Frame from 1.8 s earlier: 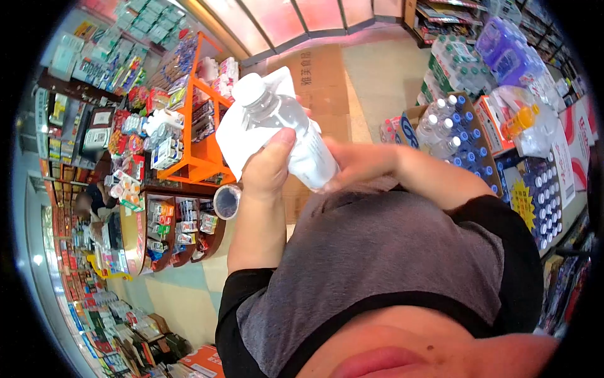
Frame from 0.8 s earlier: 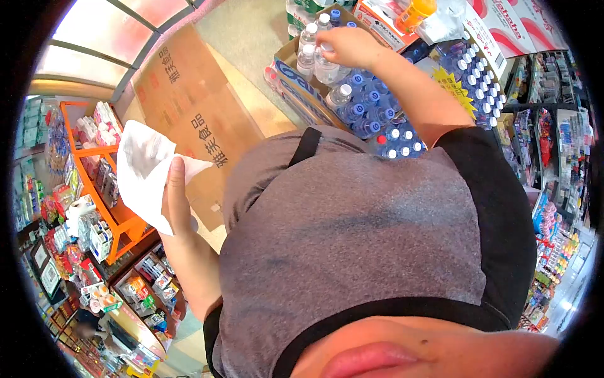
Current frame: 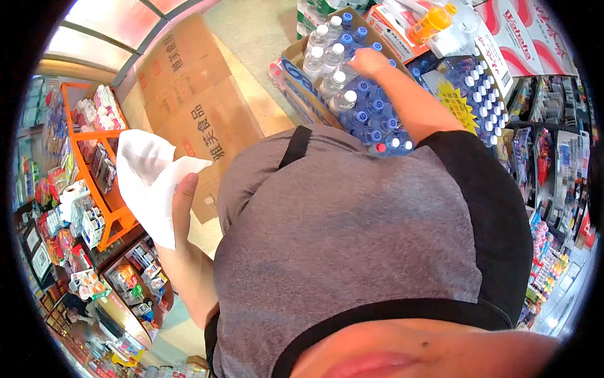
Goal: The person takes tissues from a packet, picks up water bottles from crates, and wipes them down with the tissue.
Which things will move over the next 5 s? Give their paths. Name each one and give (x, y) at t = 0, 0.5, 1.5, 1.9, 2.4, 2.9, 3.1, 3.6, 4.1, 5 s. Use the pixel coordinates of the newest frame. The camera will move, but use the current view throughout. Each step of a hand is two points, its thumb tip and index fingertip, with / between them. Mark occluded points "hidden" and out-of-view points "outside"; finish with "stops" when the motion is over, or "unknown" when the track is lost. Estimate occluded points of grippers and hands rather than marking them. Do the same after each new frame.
white tissue: (151, 181) (166, 178) (110, 311) (109, 300) (107, 323) (115, 354) (117, 357) (117, 356) (130, 371) (116, 355)
clear water bottle with white cap: (349, 70) outside (115, 295) (124, 281) (114, 299) (110, 314) (106, 308) (101, 318) (124, 331) (117, 307)
left hand: (188, 170)/(142, 137) (234, 169)/(172, 93) (122, 330)/(63, 199) (72, 271)/(61, 192) (130, 355)/(55, 232) (129, 368)/(59, 305) (145, 371)/(57, 315) (119, 372)/(49, 298) (98, 364)/(77, 338) (148, 374)/(64, 307)
right hand: (350, 65)/(357, 60) outside unknown

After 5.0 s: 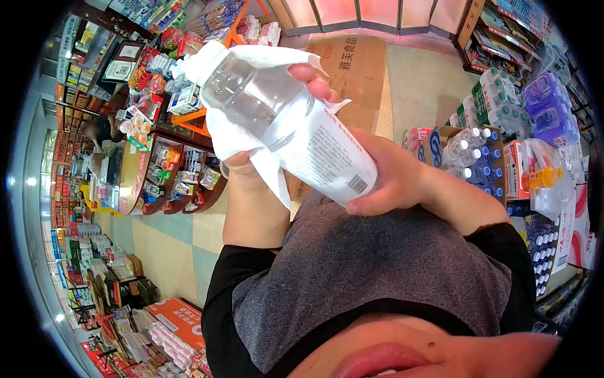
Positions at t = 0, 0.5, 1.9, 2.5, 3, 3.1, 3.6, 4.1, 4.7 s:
white tissue: (236, 140) (247, 106) (231, 117) (263, 158) (234, 153) (225, 168) (248, 172) (323, 143) (353, 123)
clear water bottle with white cap: (288, 128) (297, 119) (303, 144) (308, 130) (274, 130) (275, 149) (286, 143) (363, 131) (460, 118)
left hand: (220, 195)/(270, 55) (232, 82)/(248, 63) (192, 96)/(236, 90) (296, 123)/(318, 91) (275, 137)/(261, 86) (255, 156)/(275, 101) (287, 167)/(285, 115) (356, 140)/(348, 134) (380, 129)/(380, 116)
right hand: (349, 216)/(318, 142) (345, 154)/(343, 112) (367, 193)/(344, 142) (345, 203)/(321, 145) (319, 201)/(293, 153) (338, 217)/(293, 183) (334, 198)/(295, 161) (358, 126)/(357, 113) (513, 105)/(511, 109)

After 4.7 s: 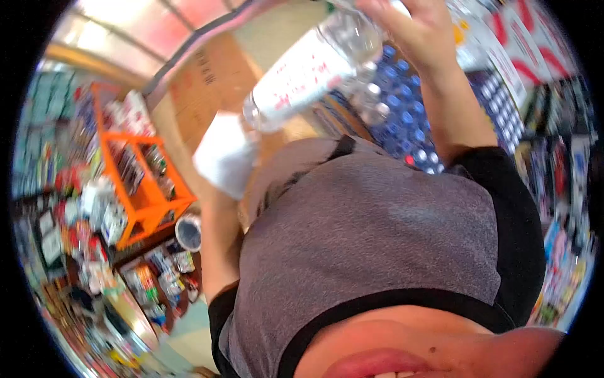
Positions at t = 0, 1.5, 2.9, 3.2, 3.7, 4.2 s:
white tissue: (226, 154) (204, 176) (144, 305) (137, 319) (140, 320) (128, 316)
clear water bottle with white cap: hidden (347, 78) (157, 256) (182, 286) (163, 284) (184, 291)
left hand: (254, 137)/(244, 126) (239, 171)/(196, 148) (145, 288)/(114, 248) (145, 335)/(129, 288) (128, 332)/(112, 300) (138, 339)/(113, 311)
right hand: (368, 4)/(368, 10) (346, 74)/(350, 68) (227, 239)/(170, 203) (266, 266)/(205, 252) (216, 245)/(158, 233) (227, 240)/(228, 269)

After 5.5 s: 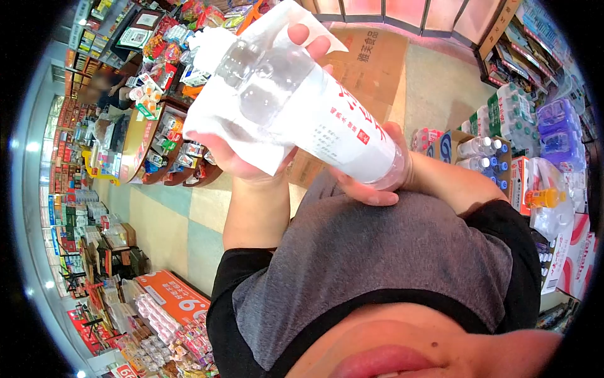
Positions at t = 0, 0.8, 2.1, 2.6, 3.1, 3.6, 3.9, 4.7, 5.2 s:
white tissue: (231, 128) (250, 113) (368, 133) (390, 113) (351, 114) (307, 138) (284, 157) (290, 138) (278, 163)
clear water bottle with white cap: (307, 112) (308, 119) (407, 128) (491, 131) (471, 158) hidden hidden hidden hidden
clear water bottle with white cap: hidden hidden hidden hidden hidden hidden hidden (411, 85) (321, 119)
left hand: (170, 144)/(252, 26) (204, 100)/(278, 40) (407, 152)/(417, 125) (418, 129)/(414, 92) (390, 127)/(364, 93) (355, 134)/(316, 96) (328, 150)/(287, 113) (331, 136)/(295, 81) (317, 165)/(311, 119)
right hand: (397, 112)/(337, 176) (400, 123)/(327, 161) (412, 132)/(418, 110) (509, 117)/(511, 117) (468, 161)/(470, 159) (483, 158)/(487, 155) (478, 162)/(484, 160) (444, 76)/(447, 65) (281, 88)/(293, 72)

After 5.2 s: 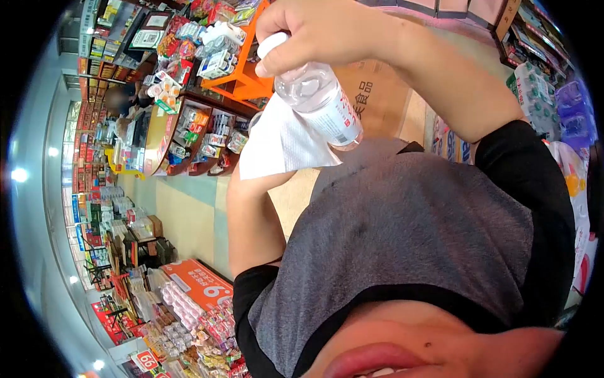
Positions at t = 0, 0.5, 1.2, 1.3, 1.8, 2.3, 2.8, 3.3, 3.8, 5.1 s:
white tissue: (281, 142) (262, 130) (235, 98) (224, 100) (195, 142) (203, 127) (232, 126) (204, 141) (225, 116) (291, 66)
clear water bottle with white cap: (316, 96) (279, 113) (233, 125) (232, 125) (240, 130) (260, 117) (246, 109) (252, 142) (266, 107) (326, 84)
left hand: (320, 143)/(310, 98) (300, 127)/(259, 79) (183, 137)/(196, 106) (180, 136)/(193, 106) (166, 144)/(186, 115) (188, 120)/(201, 97) (184, 111)/(197, 98) (153, 155)/(188, 125) (165, 109)/(193, 92) (212, 48)/(250, 18)
right hand: (268, 69)/(284, 54) (237, 103)/(249, 78) (295, 142)/(261, 96) (298, 138)/(268, 98) (297, 133)/(272, 119) (315, 134)/(291, 94) (301, 125)/(287, 76) (324, 159)/(301, 133) (322, 123)/(305, 75) (374, 132)/(334, 106)

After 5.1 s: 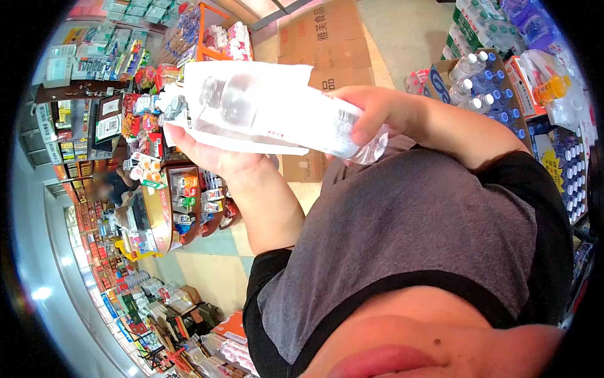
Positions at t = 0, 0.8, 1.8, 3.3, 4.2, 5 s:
white tissue: (247, 109) (270, 134) (231, 125) (381, 88) (321, 106) (300, 123)
clear water bottle with white cap: (288, 113) (311, 94) (257, 99) (410, 97) (488, 74) hidden
left hand: (165, 125)/(187, 79) (232, 107)/(239, 57) (207, 132)/(194, 76) (424, 99)/(404, 57) (279, 95)/(292, 82) (259, 135)/(270, 114)
right hand: (356, 145)/(305, 130) (415, 92)/(322, 152) (332, 135)/(311, 78) (409, 72)/(411, 56) (487, 58)/(493, 57) (466, 59)/(468, 54)

